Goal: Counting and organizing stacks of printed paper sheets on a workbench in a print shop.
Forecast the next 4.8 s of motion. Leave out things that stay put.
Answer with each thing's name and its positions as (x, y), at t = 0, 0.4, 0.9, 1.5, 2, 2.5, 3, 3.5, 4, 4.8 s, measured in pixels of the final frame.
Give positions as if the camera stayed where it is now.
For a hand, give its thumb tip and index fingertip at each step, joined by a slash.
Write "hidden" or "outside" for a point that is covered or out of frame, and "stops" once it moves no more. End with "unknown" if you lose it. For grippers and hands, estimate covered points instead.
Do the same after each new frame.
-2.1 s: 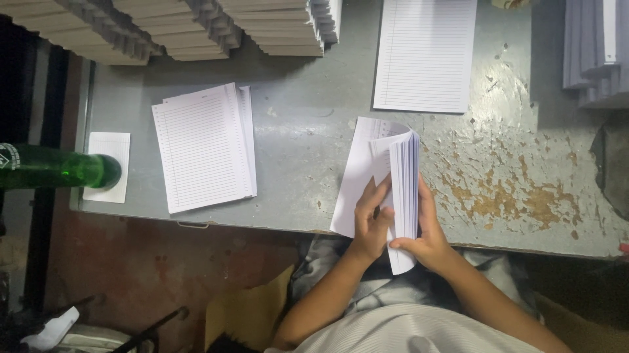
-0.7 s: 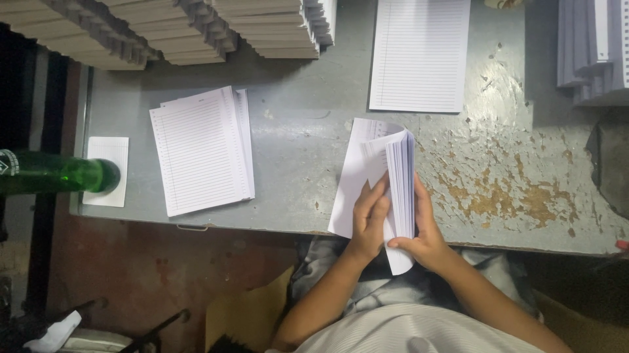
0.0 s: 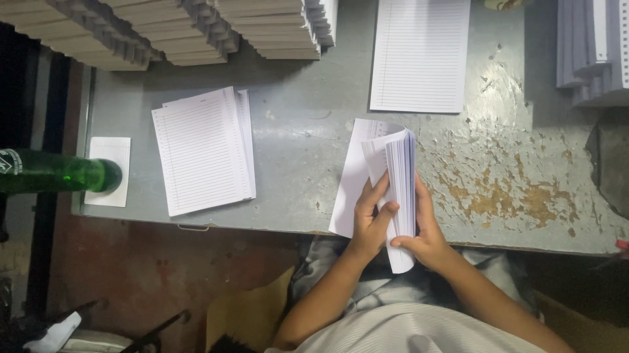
left hand: (397, 201)/(390, 165) (394, 197)/(382, 162) (399, 199)/(395, 165) (391, 196)/(392, 170) (407, 209)/(390, 169) (400, 201)/(389, 170) (397, 199)/(391, 169) (386, 192)/(369, 156) (394, 196)/(383, 163) (405, 200)/(390, 167)

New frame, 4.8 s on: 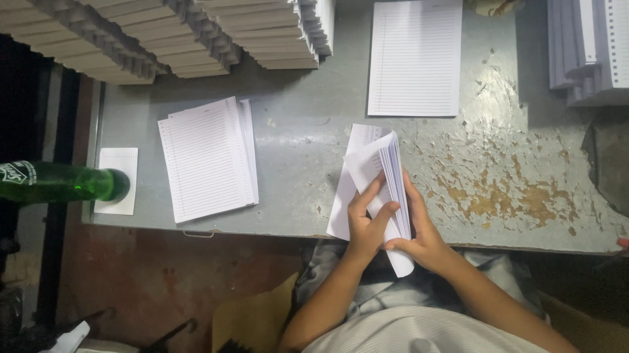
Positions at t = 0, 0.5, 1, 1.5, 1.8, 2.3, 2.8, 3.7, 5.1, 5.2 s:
stack of lined, hole-punched sheets: (378, 190) (377, 190) (378, 189) (377, 190) (377, 190) (379, 196) (392, 198) stops
left hand: (402, 202)/(388, 170) (384, 196)/(382, 171) (405, 198)/(391, 169) (403, 198)/(394, 170) (404, 197)/(391, 169) (386, 197)/(371, 168) (388, 197)/(388, 181) (400, 198)/(393, 179) (388, 195)/(373, 171) (390, 195)/(388, 176)
right hand: (381, 244)/(406, 173) (381, 244)/(405, 172) (382, 244)/(405, 172) (379, 244)/(403, 171) (382, 243)/(405, 172) (402, 215)/(408, 174) (403, 224)/(406, 182) stops

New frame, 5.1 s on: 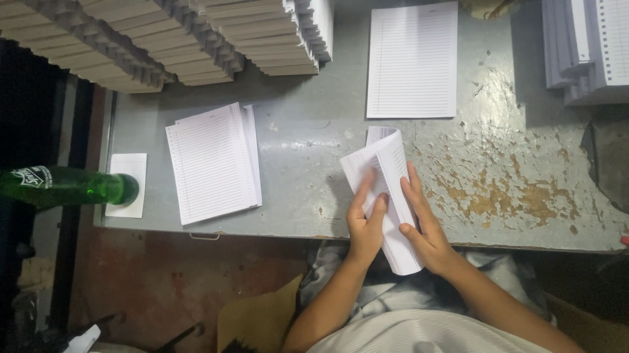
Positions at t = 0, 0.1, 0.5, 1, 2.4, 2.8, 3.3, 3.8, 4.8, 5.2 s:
left hand: (386, 196)/(372, 172) (388, 195)/(387, 177) (401, 201)/(390, 177) (400, 201)/(389, 178) (393, 197)/(386, 179) (389, 197)/(387, 182) (402, 201)/(392, 180) (396, 197)/(379, 174) (400, 201)/(390, 180) (391, 197)/(377, 173)

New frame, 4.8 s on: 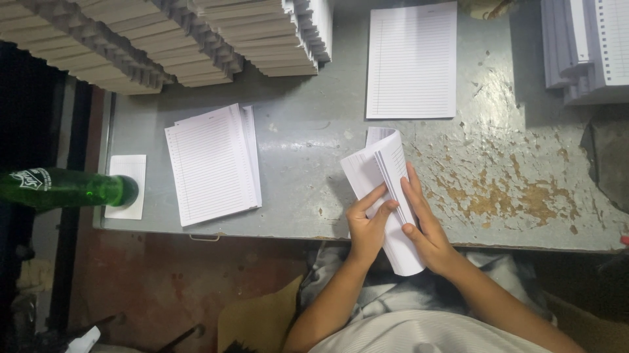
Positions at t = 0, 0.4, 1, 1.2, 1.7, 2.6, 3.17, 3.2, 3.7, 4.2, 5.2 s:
left hand: (399, 201)/(389, 180) (390, 197)/(376, 173) (406, 203)/(390, 181) (402, 202)/(388, 180) (397, 198)/(381, 174) (400, 199)/(389, 180) (403, 200)/(390, 181) (403, 200)/(390, 181) (398, 196)/(383, 175) (403, 198)/(390, 180) (399, 198)/(389, 182)

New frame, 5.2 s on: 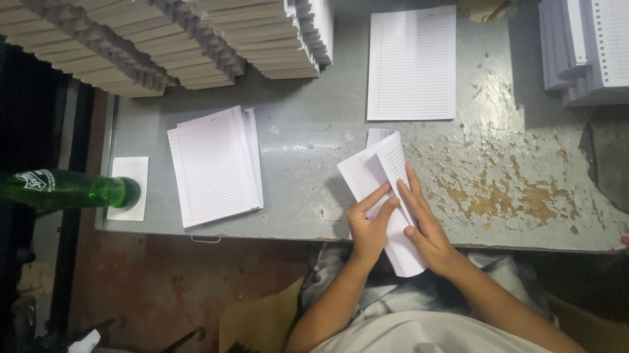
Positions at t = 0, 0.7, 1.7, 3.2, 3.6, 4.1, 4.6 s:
stack of lined, hole-punched sheets: (385, 198) (385, 198) (395, 203) (431, 203) (433, 188) (415, 184) (419, 55)
left hand: (400, 198)/(389, 182) (402, 198)/(389, 181) (356, 205)/(343, 168) (377, 223)/(366, 201) (376, 212)/(371, 197) (375, 200)/(365, 180) (399, 158)/(392, 136)
right hand: (403, 226)/(397, 180) (407, 225)/(398, 179) (425, 222)/(420, 177) (479, 216)/(484, 195) (482, 206)/(479, 195) (482, 192)/(488, 183) (451, 31)/(457, 10)

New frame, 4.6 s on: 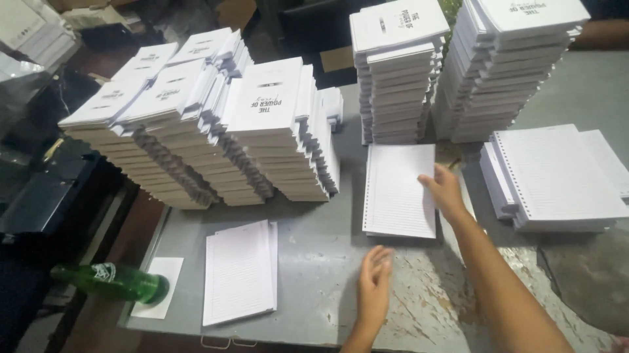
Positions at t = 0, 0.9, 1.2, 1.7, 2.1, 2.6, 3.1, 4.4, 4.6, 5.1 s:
stack of lined, hole-punched sheets: (400, 190) (391, 286) outside outside (429, 311) (422, 329) (420, 307) (416, 293) (413, 314) (416, 318)
left hand: (389, 263)/(383, 247) (353, 352)/outside outside outside (374, 331)/(368, 315) (380, 328)/(371, 311) (374, 318)/(372, 307) (368, 310)/(363, 287) (366, 323)/(367, 296) (366, 303)/(373, 292)
right hand: (419, 177)/(421, 164) (364, 236)/(356, 243) (459, 338)/outside outside (477, 329)/(480, 313) (455, 331)/(454, 310) (455, 317)/(462, 298) (450, 316)/(456, 292) (458, 340)/(451, 316) (460, 349)/(449, 338)

